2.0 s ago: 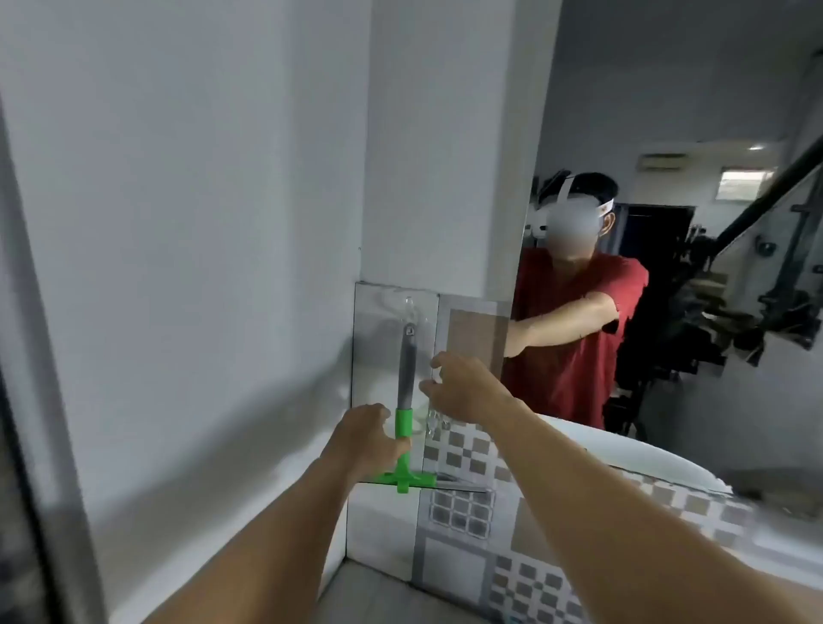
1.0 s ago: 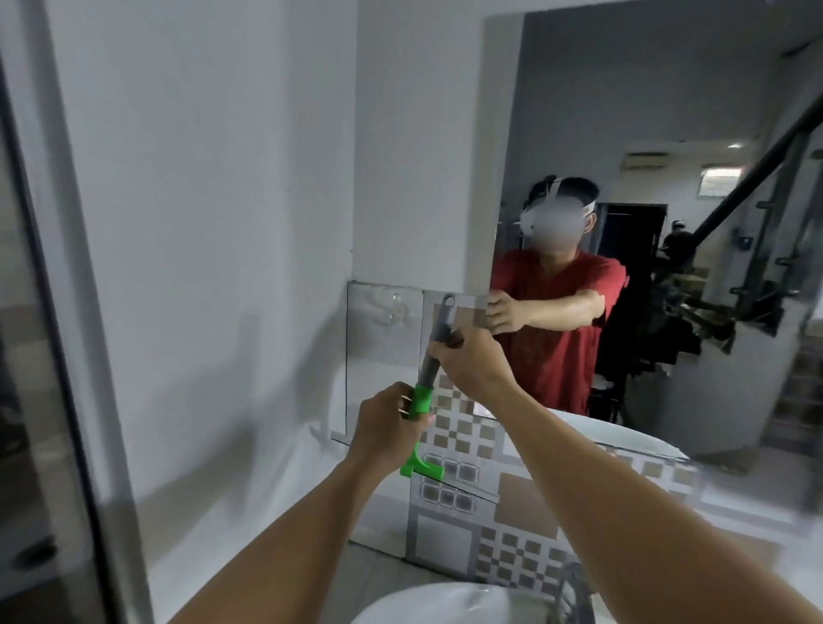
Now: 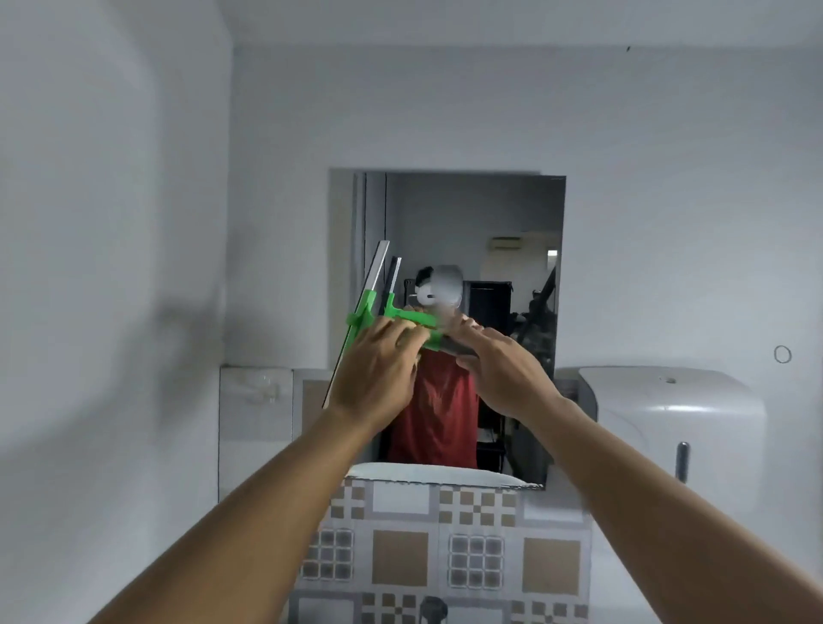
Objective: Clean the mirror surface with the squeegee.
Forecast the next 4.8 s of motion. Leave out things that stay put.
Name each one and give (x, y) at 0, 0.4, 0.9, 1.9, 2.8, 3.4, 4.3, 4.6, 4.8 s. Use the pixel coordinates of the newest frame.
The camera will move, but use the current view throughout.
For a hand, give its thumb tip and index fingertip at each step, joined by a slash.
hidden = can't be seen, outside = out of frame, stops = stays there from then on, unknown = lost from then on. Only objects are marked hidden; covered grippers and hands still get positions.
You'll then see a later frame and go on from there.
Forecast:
green and gray squeegee: (405, 332) (405, 268) (392, 247) (435, 230) (531, 266) (448, 322) (441, 321) (477, 312) (506, 307)
left hand: (408, 356)/(418, 339) (399, 400)/(407, 348) (394, 395)/(408, 345) (398, 381)/(405, 332) (401, 387)/(399, 337) (369, 410)/(381, 369) (361, 412)/(372, 371) (375, 378)/(376, 354) (387, 313)/(391, 282)
right hand: (461, 354)/(447, 327) (447, 285)/(427, 258) (444, 259)/(412, 228) (487, 241)/(454, 212) (557, 313)/(550, 267) (424, 358)/(459, 328) (483, 365)/(461, 315) (526, 342)/(497, 295) (551, 339)/(524, 290)

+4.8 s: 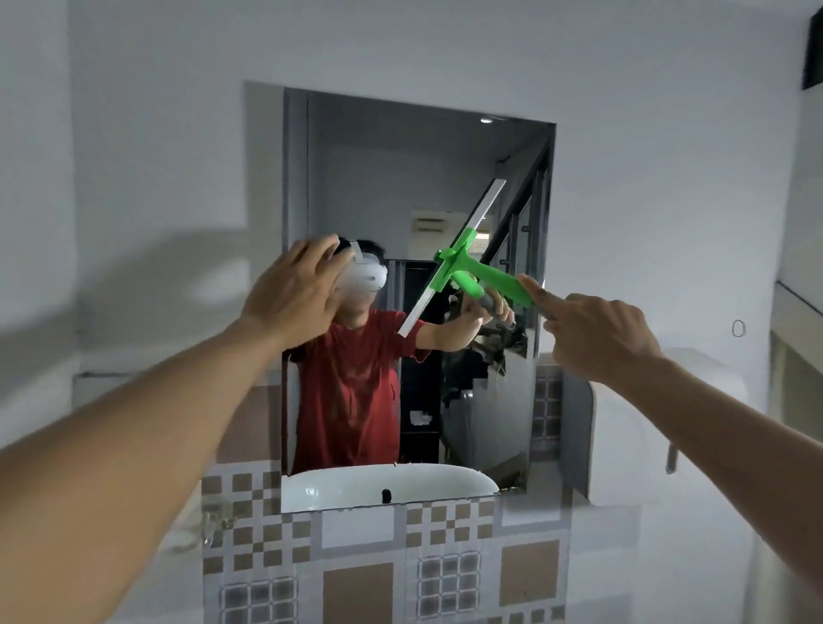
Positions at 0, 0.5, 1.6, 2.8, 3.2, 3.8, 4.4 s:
green and gray squeegee: (500, 282) (498, 324) (352, 366) (515, 386) (494, 426) (370, 442) (425, 460)
left hand: (339, 292)/(343, 249) (345, 247)/(361, 186) (338, 239)/(356, 184) (341, 312)/(357, 256) (330, 303)/(349, 248) (332, 301)/(350, 247) (335, 309)/(347, 261)
right hand: (556, 321)/(526, 260) (510, 388)/(522, 331) (333, 435)/(373, 378) (551, 441)/(543, 377) (480, 490)/(511, 433) (344, 516)/(393, 459) (484, 505)/(453, 446)

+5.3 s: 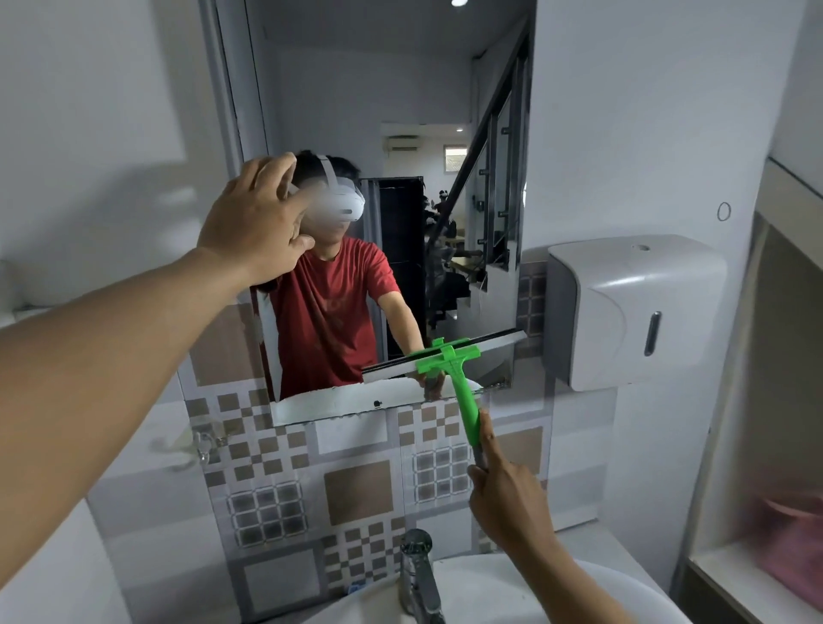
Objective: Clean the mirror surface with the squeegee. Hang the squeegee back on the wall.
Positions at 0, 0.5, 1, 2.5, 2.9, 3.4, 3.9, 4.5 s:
green and gray squeegee: (465, 404) (443, 413) (376, 427) (363, 508) (429, 501) (417, 503) (337, 554) (162, 530)
left hand: (307, 244)/(312, 182) (306, 243)/(312, 183) (307, 241)/(313, 181) (315, 267)/(316, 213) (406, 475)/(431, 437) (422, 516)/(421, 503) (348, 523)/(341, 478) (160, 479)/(144, 427)
right hand: (472, 464)/(493, 404) (420, 472)/(448, 423) (336, 487)/(359, 455) (363, 577)/(375, 523) (473, 527)/(468, 503) (482, 443)/(472, 370) (340, 399)/(370, 294) (135, 406)/(126, 325)

